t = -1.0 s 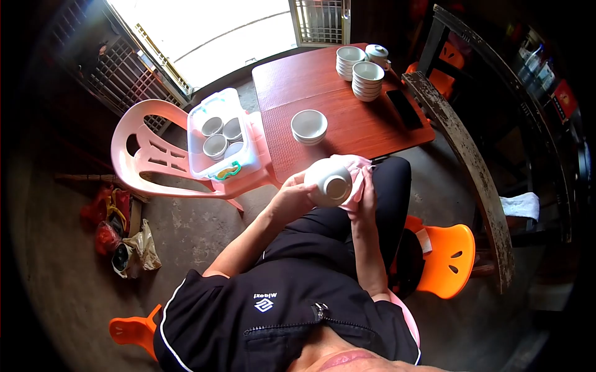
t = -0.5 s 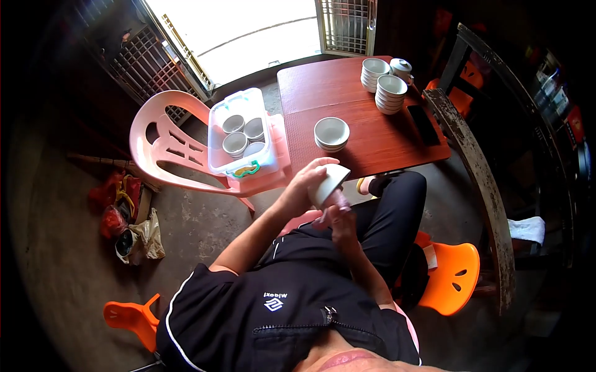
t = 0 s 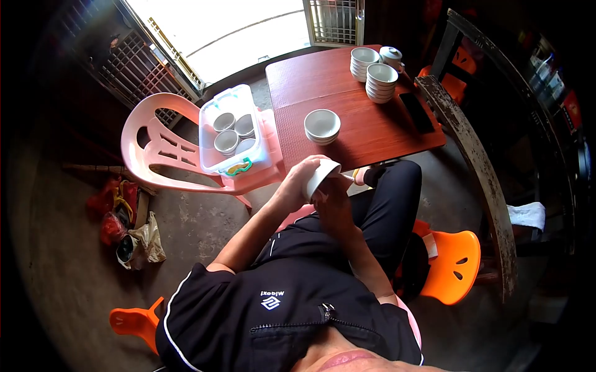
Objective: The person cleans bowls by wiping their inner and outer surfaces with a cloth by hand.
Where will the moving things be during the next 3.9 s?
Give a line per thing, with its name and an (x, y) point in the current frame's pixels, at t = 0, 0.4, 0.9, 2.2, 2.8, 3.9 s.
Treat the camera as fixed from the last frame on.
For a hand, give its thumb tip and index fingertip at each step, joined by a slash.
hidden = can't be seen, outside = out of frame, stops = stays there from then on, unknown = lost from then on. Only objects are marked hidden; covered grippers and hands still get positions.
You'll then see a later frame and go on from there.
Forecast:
white ceramic bowl: (322, 179) (326, 173) (328, 170) (324, 175) (338, 174) (340, 177)
pink cloth: (333, 183) (326, 194) (330, 189) (331, 195) (351, 192) (367, 179)
left hand: (314, 159)/(330, 161) (315, 155)/(332, 155) (316, 152)/(329, 152) (325, 158)/(330, 152) (346, 192)/(350, 161) (323, 165)/(325, 146)
right hand: (314, 199)/(312, 186) (312, 206)/(312, 193) (315, 201)/(315, 193) (327, 199)/(319, 203) (355, 185)/(346, 185) (361, 181)/(355, 180)

